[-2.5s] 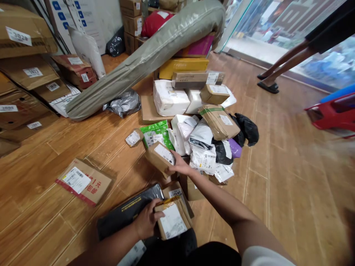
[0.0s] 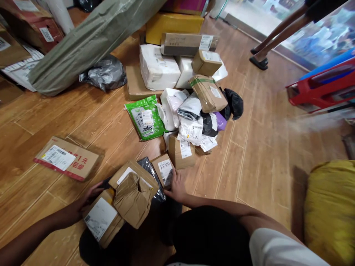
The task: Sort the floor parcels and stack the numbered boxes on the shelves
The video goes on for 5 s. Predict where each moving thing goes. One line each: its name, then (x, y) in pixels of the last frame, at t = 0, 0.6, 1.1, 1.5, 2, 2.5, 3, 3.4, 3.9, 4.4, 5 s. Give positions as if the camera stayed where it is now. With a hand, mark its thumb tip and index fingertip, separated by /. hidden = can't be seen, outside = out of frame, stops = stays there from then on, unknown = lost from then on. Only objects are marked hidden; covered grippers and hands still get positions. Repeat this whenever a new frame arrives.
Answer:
flat box with handwritten label: (164, 171) (168, 155) (105, 143) (108, 139) (108, 142) (110, 142) (114, 143) stops
left hand: (97, 207)/(105, 187) (98, 189)/(103, 180) (69, 177)/(85, 149) (89, 182)/(84, 149) (90, 187)/(85, 152) (92, 185)/(88, 152) (93, 185)/(91, 153) (96, 185)/(94, 153) (97, 184)/(94, 153) (96, 184)/(93, 154) (97, 181)/(95, 152)
right hand: (164, 186)/(172, 168) (176, 179)/(183, 146) (143, 150)/(144, 102) (120, 154)/(125, 117) (127, 150)/(129, 119) unknown

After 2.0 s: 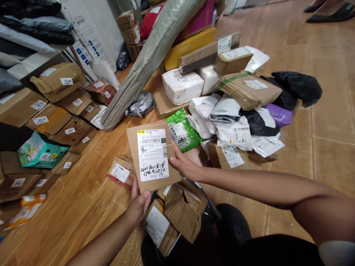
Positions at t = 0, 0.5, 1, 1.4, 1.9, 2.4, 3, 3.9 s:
left hand: (148, 189)/(140, 165) (149, 188)/(141, 164) (150, 188)/(143, 166) (152, 188)/(145, 166) (152, 188)/(144, 166) (151, 188)/(144, 166) (152, 186)/(145, 165) (153, 184)/(149, 166)

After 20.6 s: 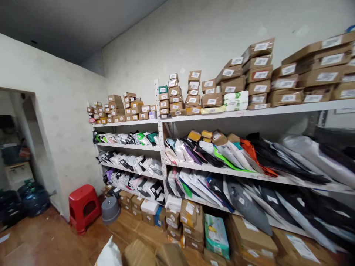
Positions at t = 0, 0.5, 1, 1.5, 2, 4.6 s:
taped brown box with white label: hidden hidden (144, 157) (143, 135) (143, 132) (141, 132)
small white plastic mailer: hidden hidden hidden (112, 134) (115, 133) (159, 160)

